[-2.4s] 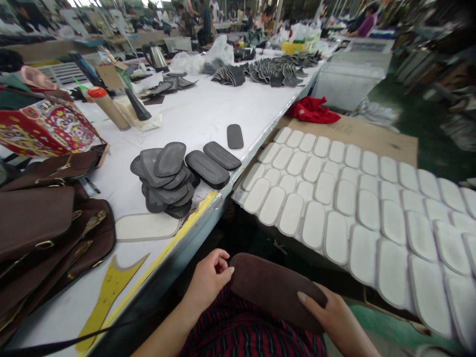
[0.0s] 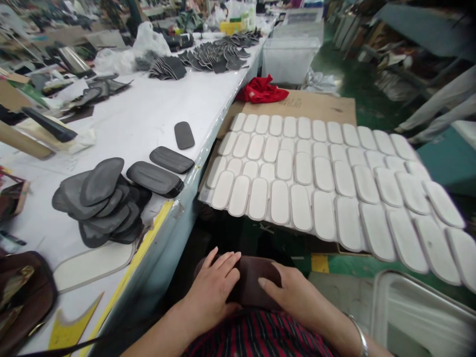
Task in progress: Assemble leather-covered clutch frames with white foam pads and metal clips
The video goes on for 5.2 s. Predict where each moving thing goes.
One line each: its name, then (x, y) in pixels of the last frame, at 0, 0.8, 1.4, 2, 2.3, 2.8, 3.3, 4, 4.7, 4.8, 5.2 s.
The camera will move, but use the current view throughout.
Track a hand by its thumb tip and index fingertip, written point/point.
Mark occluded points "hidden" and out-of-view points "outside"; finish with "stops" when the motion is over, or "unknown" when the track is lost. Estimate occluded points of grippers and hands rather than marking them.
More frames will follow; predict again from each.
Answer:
brown leather clutch with oval base: (245, 280) (242, 277) (243, 278) (243, 283) (242, 280) (241, 279) (242, 277) (240, 281) (235, 283) (234, 281) (230, 278)
left hand: (240, 306)/(241, 279) (262, 308)/(259, 284) (273, 308)/(274, 280) (271, 305)/(282, 292) (265, 301)/(271, 281) (268, 307)/(272, 274) (270, 311)/(282, 295) (204, 312)/(196, 300) (209, 304)/(191, 275) (207, 302)/(192, 274) (204, 298)/(192, 267)
right hand: (264, 280)/(259, 270) (285, 278)/(288, 293) (285, 280)/(291, 294) (287, 285)/(294, 303) (284, 286)/(288, 302) (281, 287)/(288, 302) (284, 274)/(291, 279) (271, 283)/(262, 258) (230, 316)/(219, 278) (222, 318)/(213, 279) (213, 310)/(200, 281)

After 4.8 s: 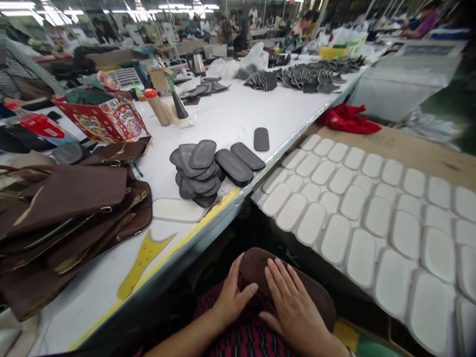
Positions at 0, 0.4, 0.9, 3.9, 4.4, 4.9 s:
brown leather clutch with oval base: (285, 285) (283, 280) (276, 275) hidden hidden hidden
brown leather clutch shell with zipper: (78, 194) (78, 194) (78, 194) (78, 194) (36, 205) (238, 249)
left hand: (254, 286)/(244, 256) (252, 282)/(246, 251) (251, 277)/(248, 249) (113, 208)/(99, 188) outside (128, 292)/(165, 258)
right hand: (263, 309)/(265, 270) (258, 297)/(255, 265) (251, 262)/(263, 258) unknown

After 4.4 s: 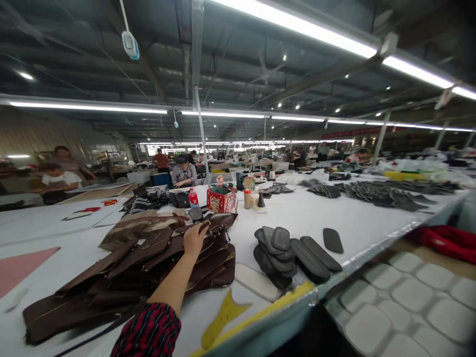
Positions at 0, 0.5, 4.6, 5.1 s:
brown leather clutch shell with zipper: (186, 239) (330, 349) outside outside
left hand: (208, 227)/(207, 226) (294, 300)/(300, 296) unknown

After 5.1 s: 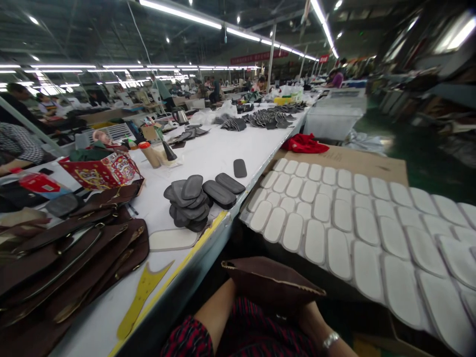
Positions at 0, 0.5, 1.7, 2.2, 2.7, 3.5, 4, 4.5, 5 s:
brown leather clutch shell with zipper: (272, 283) (273, 286) (271, 296) (265, 294) (269, 287) (267, 283) (273, 283) (277, 292) (274, 296)
pale blue oval frame with metal hinge: hidden hidden (259, 287) (264, 285) (266, 284) (265, 283) (273, 286) (277, 287) (275, 290)
right hand: (291, 287)/(289, 278) (289, 289)/(288, 282) (293, 285)/(289, 289) (290, 288)/(285, 292) (302, 286)/(302, 277) (297, 283)/(296, 285) (305, 292)/(297, 269) (302, 287)/(306, 289) (312, 304)/(310, 289)

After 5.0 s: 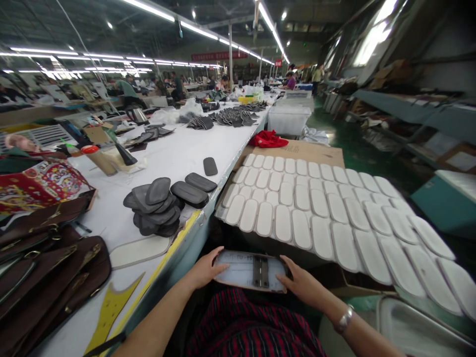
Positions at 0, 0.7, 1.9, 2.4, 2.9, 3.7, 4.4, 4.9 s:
right hand: (281, 274)/(280, 263) (277, 252)/(275, 265) (292, 274)/(291, 282) (284, 271)/(288, 284) (286, 273)/(289, 284) unknown

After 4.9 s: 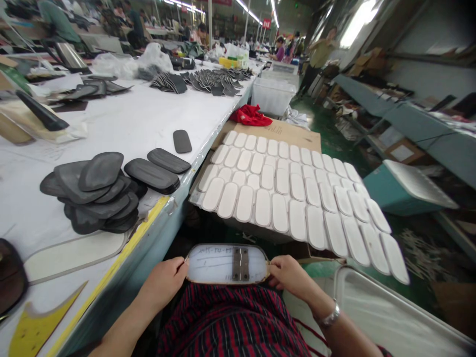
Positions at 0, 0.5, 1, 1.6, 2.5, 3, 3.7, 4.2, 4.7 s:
brown leather clutch shell with zipper: (227, 271) (228, 272) (227, 280) (229, 280) (224, 285) stops
pale blue oval frame with metal hinge: (227, 264) (228, 265) (227, 271) stops
white oval foam pad: (74, 256) (74, 256) (74, 256) (74, 256) (74, 256) (74, 264) (60, 285) (85, 276) (165, 263)
left hand: (185, 262)/(182, 277) (185, 264)/(183, 279) (187, 263)/(186, 272) (195, 272)/(189, 271) (144, 259)/(148, 258) (120, 273)/(111, 260) (73, 307)/(77, 288) (15, 312)/(20, 299) (119, 270)/(130, 256)
right hand: (269, 269)/(268, 276) (271, 266)/(270, 277) (261, 269)/(265, 283) (263, 266)/(266, 286) unknown

